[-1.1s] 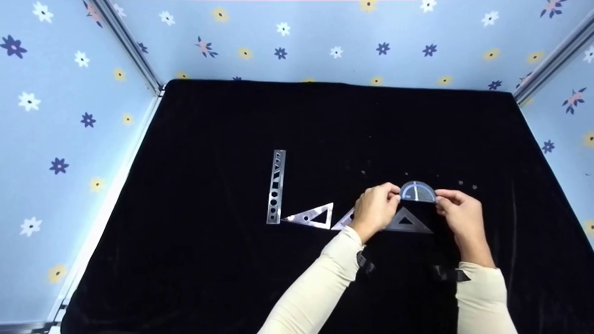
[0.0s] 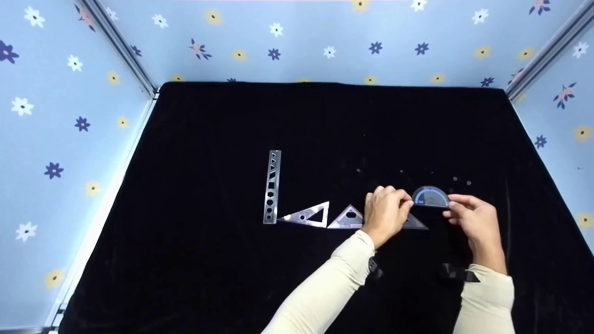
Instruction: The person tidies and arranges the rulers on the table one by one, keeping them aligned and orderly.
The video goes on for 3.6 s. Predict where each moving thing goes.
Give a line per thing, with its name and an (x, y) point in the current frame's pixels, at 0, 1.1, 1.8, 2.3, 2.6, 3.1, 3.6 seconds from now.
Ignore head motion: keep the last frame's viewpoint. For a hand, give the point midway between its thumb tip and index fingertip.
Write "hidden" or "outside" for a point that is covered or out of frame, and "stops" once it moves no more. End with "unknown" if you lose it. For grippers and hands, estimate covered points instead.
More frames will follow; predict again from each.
blue semicircular protractor: (430, 197) (443, 209) stops
left hand: (404, 197) (414, 206) (413, 207) (412, 208) (412, 207) (409, 206) (403, 198)
right hand: (440, 195) (453, 203) (452, 205) (451, 204) (451, 204) (455, 202) (456, 202)

